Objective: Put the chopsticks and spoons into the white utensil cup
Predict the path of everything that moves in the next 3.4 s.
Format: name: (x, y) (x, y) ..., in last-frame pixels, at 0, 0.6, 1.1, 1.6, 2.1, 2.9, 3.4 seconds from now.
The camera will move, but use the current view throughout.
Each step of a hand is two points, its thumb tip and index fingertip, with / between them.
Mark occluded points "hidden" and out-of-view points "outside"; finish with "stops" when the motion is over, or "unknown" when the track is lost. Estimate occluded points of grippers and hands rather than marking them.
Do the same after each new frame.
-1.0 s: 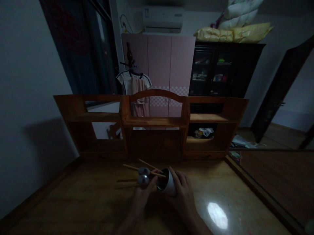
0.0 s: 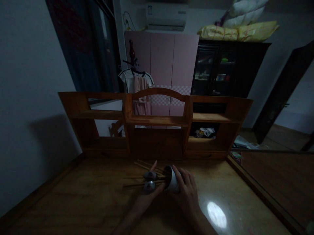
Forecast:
white utensil cup: (172, 179) (171, 179) (172, 178) (179, 174) (182, 171) (183, 171) (188, 169)
bunch of wooden chopsticks: (145, 176) (145, 180) (142, 179) (146, 184) (145, 185) (146, 185) (128, 184)
long metal spoon: (150, 187) (150, 183) (145, 175) hidden hidden hidden hidden
left hand: (164, 183)/(157, 165) (162, 182)/(160, 178) (156, 175)/(154, 172) (157, 175)/(160, 173) (153, 174)/(156, 172) (154, 174)/(156, 173) (130, 173)/(132, 170)
right hand: (174, 186)/(174, 168) (171, 187)/(174, 168) (175, 185)/(173, 168) (181, 180)/(170, 171) (184, 178)/(174, 168) (178, 178)/(176, 166) (189, 175)/(187, 161)

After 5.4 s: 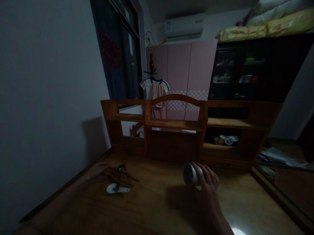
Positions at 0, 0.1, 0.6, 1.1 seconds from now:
white utensil cup: (193, 174) (193, 174) (177, 189) (143, 158)
left hand: (112, 164)/(110, 166) (119, 163)/(117, 162) (182, 210)/(174, 177) (149, 157)/(141, 152)
right hand: (198, 182)/(195, 166) (197, 182)/(195, 166) (178, 201)/(183, 177) (184, 190)/(184, 173)

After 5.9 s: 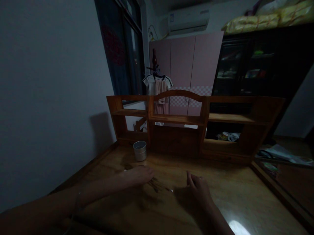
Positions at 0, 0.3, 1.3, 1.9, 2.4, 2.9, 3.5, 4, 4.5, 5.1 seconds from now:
white utensil cup: (140, 151) (140, 151) (140, 151) (140, 151) (140, 151) (140, 151) (140, 151) (140, 151) (140, 150) (191, 171)
bunch of wooden chopsticks: (155, 183) (176, 196) (183, 199) stops
white ceramic spoon: hidden (125, 175) (125, 175) (125, 175) (144, 177) (160, 180) (168, 183) stops
long metal spoon: hidden hidden (194, 222) (190, 209) stops
short metal spoon: hidden (178, 182) (184, 206) (184, 199) stops
left hand: (149, 177)/(152, 177) (181, 198)/(181, 199) (185, 196)/(191, 200) (133, 167)/(135, 164) unknown
right hand: (188, 174)/(188, 186) (192, 171)/(191, 178) (187, 176)/(187, 173) (187, 176)/(186, 174) (187, 175)/(186, 174) (187, 175)/(186, 174) (187, 175)/(187, 174) (186, 173)/(185, 174) (191, 172)/(188, 174) (188, 176)/(199, 163)

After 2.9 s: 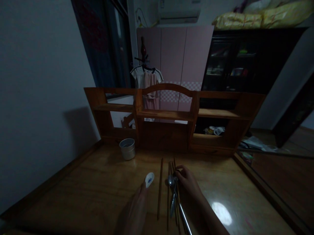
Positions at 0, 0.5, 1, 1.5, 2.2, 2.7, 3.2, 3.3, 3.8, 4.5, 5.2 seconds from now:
white utensil cup: (128, 149) (128, 149) (128, 149) (127, 149) (181, 168) (183, 164) (186, 161) (185, 161) (172, 171) (172, 169) (170, 169)
white ceramic spoon: (149, 181) (157, 184) (156, 187) stops
left hand: (141, 201)/(149, 186) (155, 198)/(156, 186) unknown
right hand: (177, 171)/(176, 170) (177, 171)/(177, 170) (176, 170)/(175, 171) (181, 169)/(178, 170) (178, 173)/(189, 159) unknown

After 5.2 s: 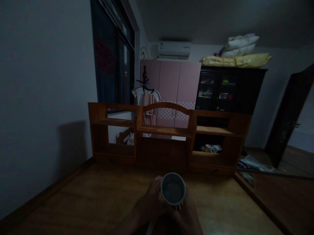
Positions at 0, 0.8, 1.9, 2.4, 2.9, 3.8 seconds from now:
white utensil cup: (173, 191) (203, 195) stops
white ceramic spoon: (151, 228) (151, 228) (151, 228) (152, 221) hidden hidden
short metal spoon: (176, 223) (176, 223) (176, 223) (176, 223) (176, 223) outside
left hand: (170, 208)/(169, 181) (167, 199)/(169, 187) (164, 193)/(167, 186) (151, 180)/(154, 181) (153, 182)/(153, 184) (146, 179)/(148, 179)
right hand: (171, 204)/(177, 185) (198, 207)/(201, 192) outside (163, 232)/(156, 223) unknown

